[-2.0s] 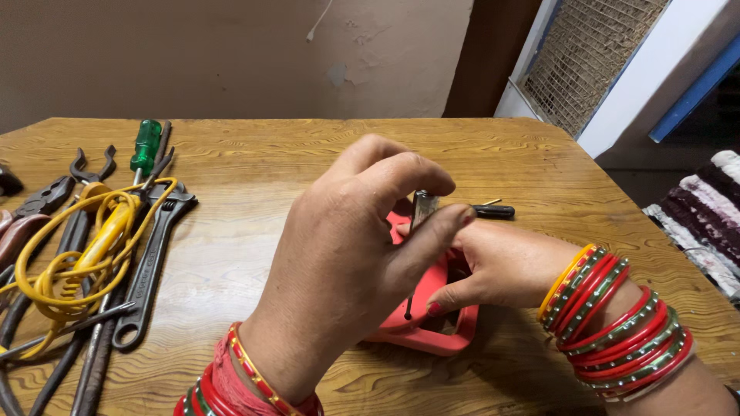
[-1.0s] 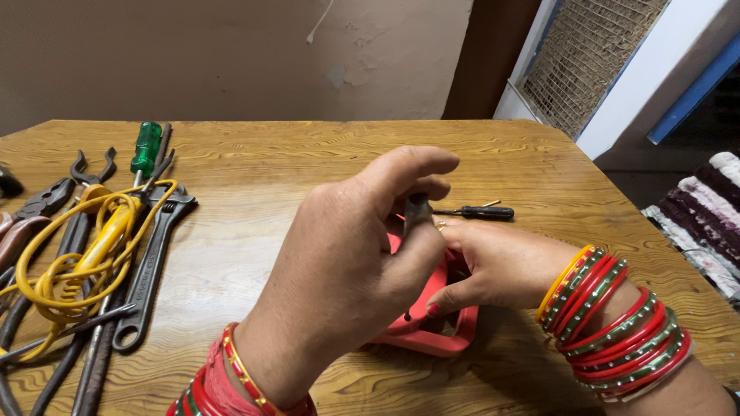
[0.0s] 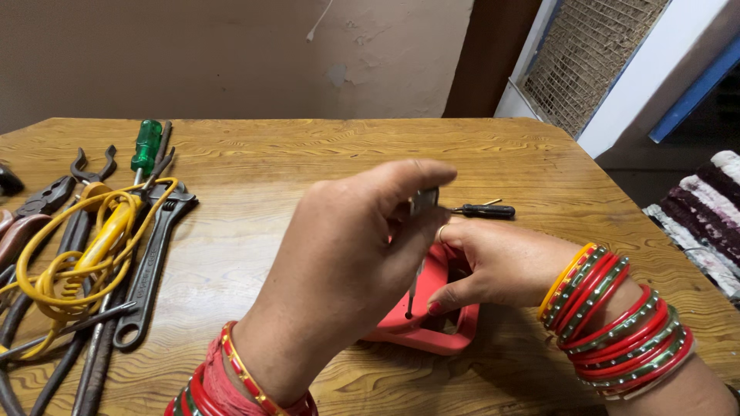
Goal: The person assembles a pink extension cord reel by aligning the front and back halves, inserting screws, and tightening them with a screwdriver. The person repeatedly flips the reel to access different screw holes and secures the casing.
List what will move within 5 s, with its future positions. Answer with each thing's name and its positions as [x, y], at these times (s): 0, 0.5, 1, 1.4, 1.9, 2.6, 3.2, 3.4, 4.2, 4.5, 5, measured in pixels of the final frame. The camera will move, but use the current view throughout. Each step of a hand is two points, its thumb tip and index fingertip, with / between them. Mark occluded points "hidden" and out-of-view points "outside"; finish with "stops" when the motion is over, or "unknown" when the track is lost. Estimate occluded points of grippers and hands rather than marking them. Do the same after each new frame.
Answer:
pink extension cord reel: [412, 287] [412, 287] [412, 287] [398, 272] [410, 270] [412, 268] [400, 269] [397, 272] [386, 231] [377, 182] [442, 209]
clear tester screwdriver: [420, 233] [252, 200] [261, 224] [268, 242] [276, 265] stops
left hand: [446, 216]/[449, 170] [267, 156]/[251, 127] [280, 230]/[275, 218] [377, 224]/[338, 180] [456, 328]/[387, 198] [441, 312]/[387, 207] [393, 254]/[337, 201] [388, 262]/[331, 225] [374, 205]/[348, 194] [378, 198]/[324, 158] [478, 254]/[477, 209]
right hand: [436, 311]/[411, 257] [441, 307]/[409, 226] [437, 306]/[409, 215] [441, 272]/[420, 217] [452, 264]/[414, 220] [445, 261]/[418, 229] [448, 270]/[430, 238] [448, 273]/[444, 255] [449, 220]/[441, 205] [467, 163]/[442, 187] [479, 173]/[454, 183]

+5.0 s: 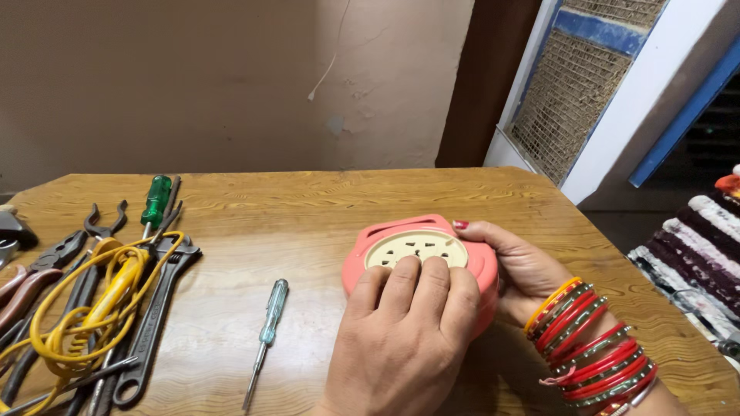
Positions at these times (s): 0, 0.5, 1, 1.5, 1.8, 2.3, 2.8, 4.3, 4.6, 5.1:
pink extension cord reel: [419, 272] [431, 275] [419, 291] [406, 295] [397, 301] [390, 309] stops
left hand: [458, 307]/[455, 265] [493, 353]/[458, 267] [359, 245]/[344, 250] [364, 258]/[338, 236] [360, 263]/[334, 249] [354, 271]/[330, 269] [349, 272]/[326, 270] [349, 283]/[322, 266] [344, 285]/[318, 276] [338, 283]/[327, 268]
right hand: [461, 225]/[439, 233] [462, 231]/[444, 235] [454, 242]/[432, 239] [430, 246]/[403, 245] [426, 261]/[407, 255] [415, 275]/[399, 259] [416, 272]/[403, 255] [413, 336]/[408, 252] [426, 340]/[404, 259] [427, 340]/[407, 259]

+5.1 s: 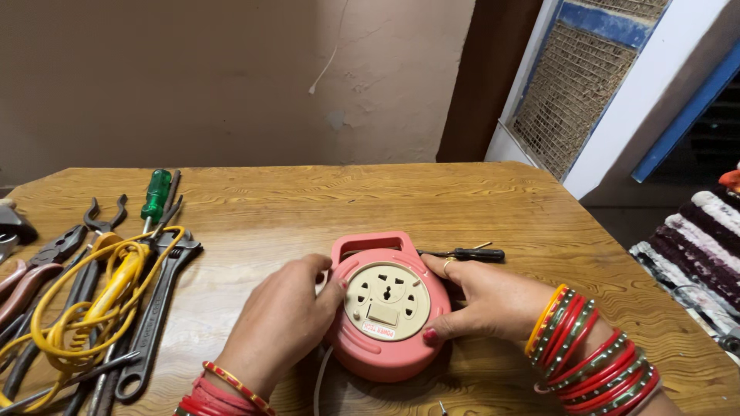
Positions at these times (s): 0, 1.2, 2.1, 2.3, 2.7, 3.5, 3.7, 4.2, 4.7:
pink extension cord reel: [387, 306] [389, 311] [368, 241] [351, 223] [361, 221] [366, 234] [366, 237] [366, 240] [359, 242]
left hand: [339, 280]/[327, 264] [341, 285]/[316, 306] [313, 239]/[322, 239] [302, 232]/[308, 228] [319, 239]/[314, 215] [336, 257]/[329, 233] [337, 259]/[331, 236] [336, 258]/[329, 240] [327, 254]/[322, 241]
right hand: [428, 337]/[408, 256] [431, 289]/[424, 294] [435, 230]/[421, 226] [422, 236]/[407, 233] [410, 223]/[396, 211] [415, 226]/[399, 219] [414, 227]/[399, 225] [412, 225]/[401, 231] [420, 221]/[402, 234]

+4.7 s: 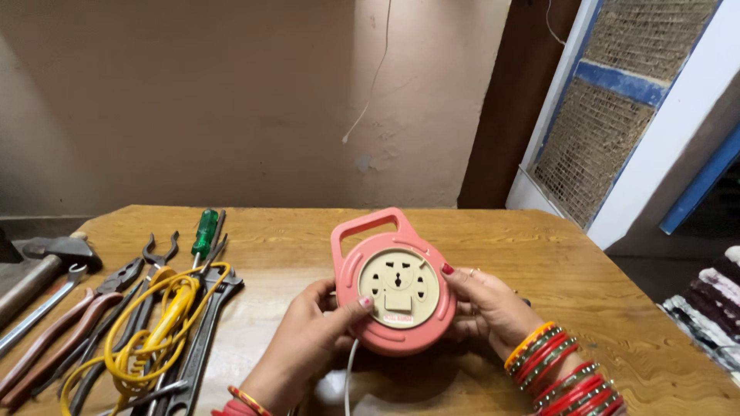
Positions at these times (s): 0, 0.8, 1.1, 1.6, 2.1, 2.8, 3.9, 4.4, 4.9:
pink extension cord reel: [394, 288] [388, 272] [393, 272] [398, 263] [399, 271] [356, 239] [413, 250] [420, 263] [414, 270]
left hand: [366, 298]/[360, 285] [349, 282]/[357, 282] [359, 282]/[365, 276] [371, 289]/[349, 245] [366, 282]/[366, 274] [356, 262]/[324, 249] [409, 304]/[400, 248] [348, 260]/[327, 239] [362, 275]/[376, 282]
right hand: [453, 271]/[434, 282] [449, 264]/[426, 262] [448, 266]/[428, 260] [445, 274]/[430, 267] [448, 268]/[432, 269] [402, 298]/[421, 242] [417, 278]/[412, 249] [464, 269]/[447, 260] [467, 271]/[433, 268]

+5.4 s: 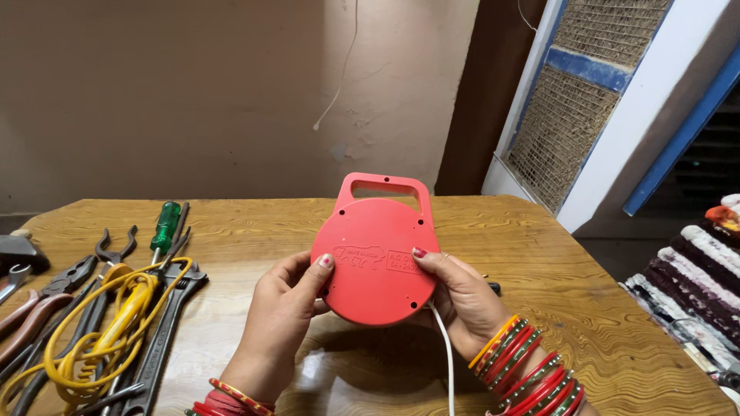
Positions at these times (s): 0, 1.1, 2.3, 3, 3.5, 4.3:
pink extension cord reel: [375, 255] [374, 301] [402, 295] [464, 277] [459, 285] [428, 342]
left hand: [327, 258]/[337, 255] [329, 289]/[333, 302] [351, 284]/[340, 301] outside [384, 379]/[377, 370] [262, 307]/[251, 305]
right hand: [428, 253]/[411, 254] [419, 282]/[412, 286] [435, 267]/[427, 269] [500, 249]/[485, 253] [493, 255]/[477, 260] [441, 295]/[429, 297]

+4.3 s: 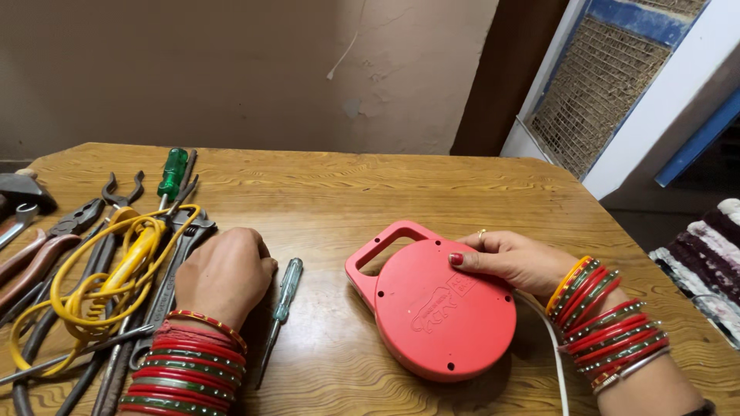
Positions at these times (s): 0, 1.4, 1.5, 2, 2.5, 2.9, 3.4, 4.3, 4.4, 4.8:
pink extension cord reel: [439, 304] [449, 313] [450, 315] [454, 322] [454, 332] [451, 331] [439, 331] stops
clear tester screwdriver: [281, 314] [281, 314] [281, 314] [281, 314] [282, 315] [283, 316] [284, 317] [307, 256] [311, 249] [317, 238]
left hand: [269, 262]/[258, 260] [377, 265]/[358, 286] [376, 268]/[356, 283] [382, 267]/[363, 278] [375, 281]/[358, 293] [366, 270]/[354, 285] [296, 261]/[275, 265] [307, 253]/[290, 241] [311, 249]/[294, 235] [324, 226]/[312, 217]
right hand: [456, 257]/[442, 259] [448, 261]/[443, 251] [441, 260]/[444, 248] [424, 264]/[429, 251] [420, 271]/[429, 248] [417, 269]/[428, 246] [408, 270]/[418, 245] [408, 274]/[416, 242] [408, 275]/[417, 241] [402, 276]/[415, 240]

